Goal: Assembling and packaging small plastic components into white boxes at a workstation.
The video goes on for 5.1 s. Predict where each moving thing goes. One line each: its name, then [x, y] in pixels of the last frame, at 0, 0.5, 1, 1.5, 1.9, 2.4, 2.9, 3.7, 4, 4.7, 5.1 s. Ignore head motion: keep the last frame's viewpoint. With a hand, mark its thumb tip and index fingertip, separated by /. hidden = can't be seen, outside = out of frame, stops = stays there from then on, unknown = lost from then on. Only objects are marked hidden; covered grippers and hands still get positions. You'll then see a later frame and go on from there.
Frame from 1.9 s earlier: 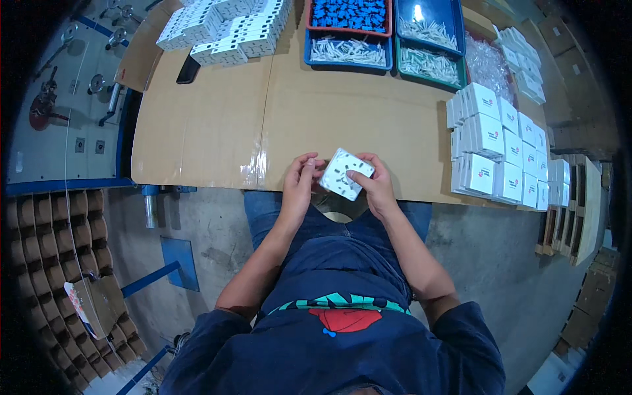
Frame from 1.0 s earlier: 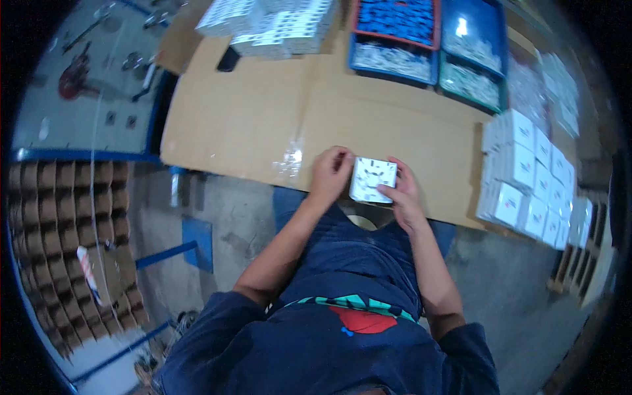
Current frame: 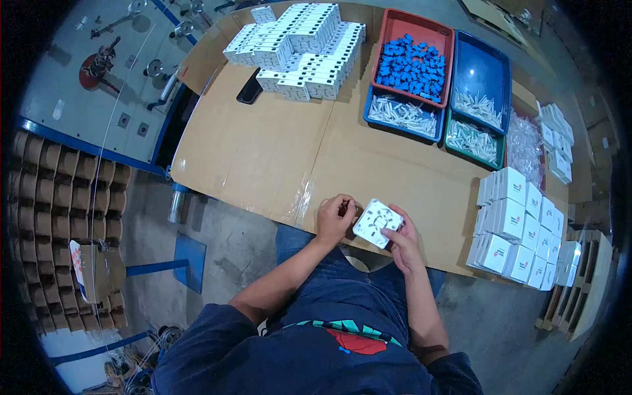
white plastic box base: [377, 223] [375, 230] [356, 226] [364, 223] [371, 224] [367, 228] [368, 222] [353, 230] [354, 235] [359, 231] [349, 235]
left hand: [352, 202]/[351, 202] [352, 201]/[351, 201] [338, 196]/[340, 199] [335, 194]/[339, 198] [336, 194]/[340, 199] [336, 195]/[339, 199] [338, 195]/[344, 195] [346, 211]/[365, 216] [349, 213]/[370, 221] [352, 214]/[372, 220] [342, 205]/[363, 225]
right hand: [386, 226]/[390, 210] [379, 233]/[383, 214] [361, 236]/[365, 213] [368, 228]/[370, 209] [375, 226]/[377, 209] [374, 225]/[371, 213] [374, 220]/[376, 206] [346, 252]/[359, 213] [346, 253]/[358, 215] [355, 244]/[362, 214] [344, 264]/[361, 215]

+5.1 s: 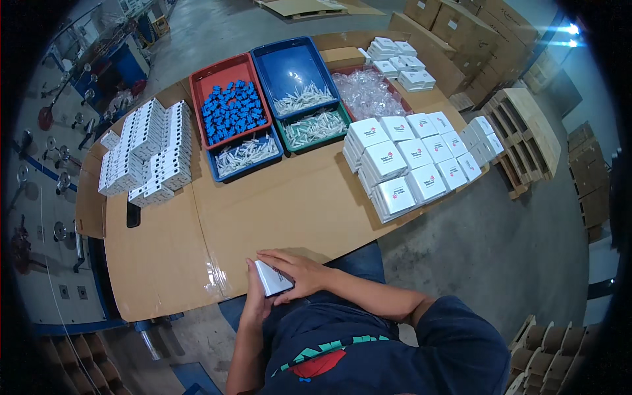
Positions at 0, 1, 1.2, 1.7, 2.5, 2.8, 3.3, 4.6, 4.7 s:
white plastic box base: [266, 277] [276, 269] [276, 263] [277, 266] [277, 261] stops
white square box lid: [278, 280] [284, 270] [284, 266] [285, 268] [283, 260] stops
left hand: [244, 260]/[275, 261] [260, 256]/[277, 248] [264, 256]/[279, 248] [266, 258]/[281, 250] stops
right hand: [279, 302]/[260, 256] [276, 280]/[264, 252] [276, 278]/[265, 249] [276, 280]/[264, 250] [278, 279]/[268, 246] [279, 278]/[268, 248] [282, 273]/[270, 249] [277, 285]/[266, 249] [278, 283]/[267, 249]

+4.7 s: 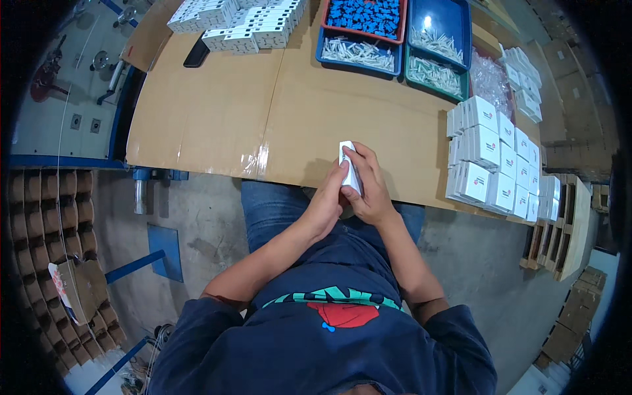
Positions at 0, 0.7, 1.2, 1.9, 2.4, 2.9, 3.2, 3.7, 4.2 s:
white plastic box base: [346, 163] [335, 166] [334, 166] [334, 164] [330, 172] stops
white square box lid: [354, 170] [347, 165] [343, 170] [344, 168] [342, 174] [343, 168] [347, 166] [337, 163] [349, 168]
left hand: [341, 161]/[355, 159] [336, 166]/[335, 149] [340, 169]/[328, 142] [342, 169]/[326, 140] [327, 156]/[336, 150] [347, 171]/[336, 148] [347, 170]/[338, 152] [324, 148]/[331, 152] [325, 147]/[356, 160]
right hand: [337, 190]/[345, 149] [345, 189]/[352, 142] [336, 190]/[340, 147] [346, 178]/[342, 148] [330, 201]/[342, 149] [337, 191]/[343, 151] [347, 177]/[343, 154] [345, 177]/[343, 152] [339, 188]/[345, 150]

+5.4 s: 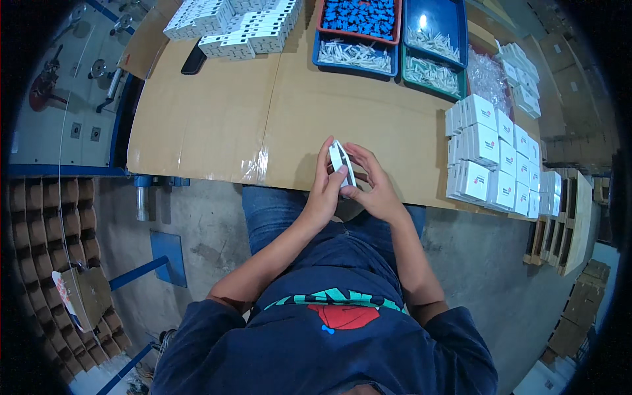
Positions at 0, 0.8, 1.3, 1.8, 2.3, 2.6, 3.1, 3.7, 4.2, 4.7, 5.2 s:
white plastic box base: [338, 165] [344, 172] [347, 181] [330, 168] [332, 136] stops
white square box lid: [348, 164] [354, 177] [358, 176] [386, 161] [376, 146] [382, 142] stops
left hand: [337, 165]/[328, 139] [340, 160]/[357, 162] [342, 164]/[360, 165] [324, 162]/[333, 151] [344, 157]/[309, 121] [347, 156]/[315, 118] [347, 156]/[314, 118] [343, 166]/[311, 125] stops
right hand: [344, 186]/[350, 143] [339, 193]/[344, 158] [352, 183]/[349, 158] [403, 152]/[394, 139] [372, 164]/[396, 139] [372, 161]/[386, 146] [370, 158]/[388, 144] [421, 146]/[425, 140] [491, 95]/[493, 91] [485, 95]/[484, 92] [503, 89]/[503, 90]

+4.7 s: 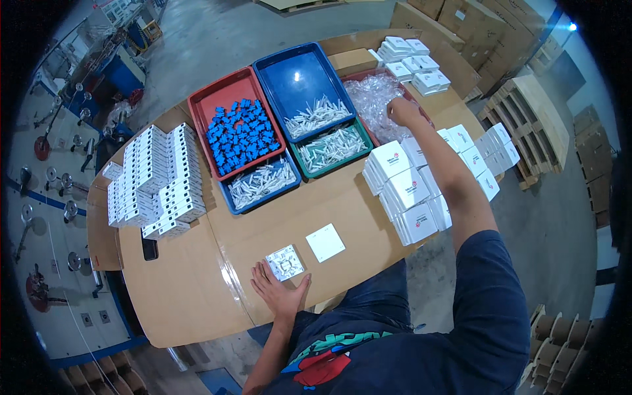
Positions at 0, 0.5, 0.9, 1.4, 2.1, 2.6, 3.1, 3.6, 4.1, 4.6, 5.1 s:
small clear bag of parts: hidden [405, 99] [328, 262] [312, 282] [312, 278] [309, 280] [311, 281] [304, 280] [308, 281] [311, 277] [314, 282]
left hand: [307, 278]/[263, 260] [305, 276]/[263, 260] [316, 268]/[316, 259] [296, 276]/[301, 275] [300, 275]/[303, 273] [297, 272]/[297, 273] [310, 281]/[308, 280] [306, 281]/[303, 279] [293, 277]/[301, 274] [301, 278]/[304, 274] [310, 281]/[308, 275]
right hand: [393, 114]/[392, 111] [403, 104]/[404, 103] [336, 256]/[334, 252] [320, 279]/[315, 279] [321, 277]/[319, 277] [316, 278]/[313, 278] [314, 277]/[313, 279] [312, 276]/[311, 273] [312, 276]/[304, 273] [319, 257]/[307, 261] [311, 268]/[301, 274]

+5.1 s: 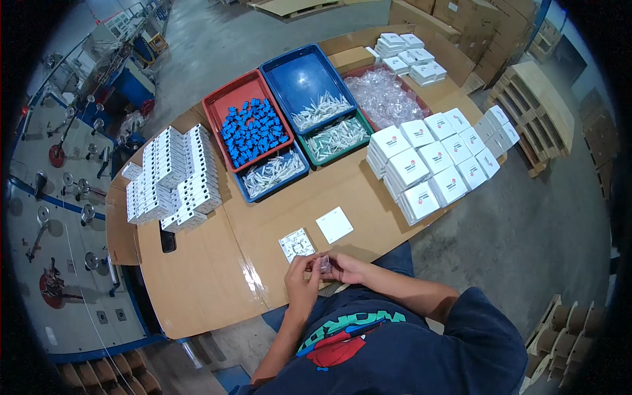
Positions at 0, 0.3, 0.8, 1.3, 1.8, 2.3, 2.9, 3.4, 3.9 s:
small clear bag of parts: [324, 265] [325, 266] [309, 263] [307, 261] [313, 256] [314, 250] [304, 255] [311, 256] [311, 257]
left hand: [319, 262]/[317, 255] [328, 265]/[324, 256] [310, 262]/[308, 258] [305, 260]/[300, 253] [300, 253]/[303, 251] [300, 255]/[304, 254] [295, 247]/[297, 247] [304, 253]/[300, 253] [308, 255]/[307, 255]
right hand: [321, 253]/[312, 260] [323, 251]/[313, 257] [338, 218]/[331, 219] [329, 215]/[323, 217] [321, 250]/[320, 252] [320, 242]/[318, 235] [321, 247]/[317, 247] [318, 249]/[316, 251] [316, 255]/[313, 255]

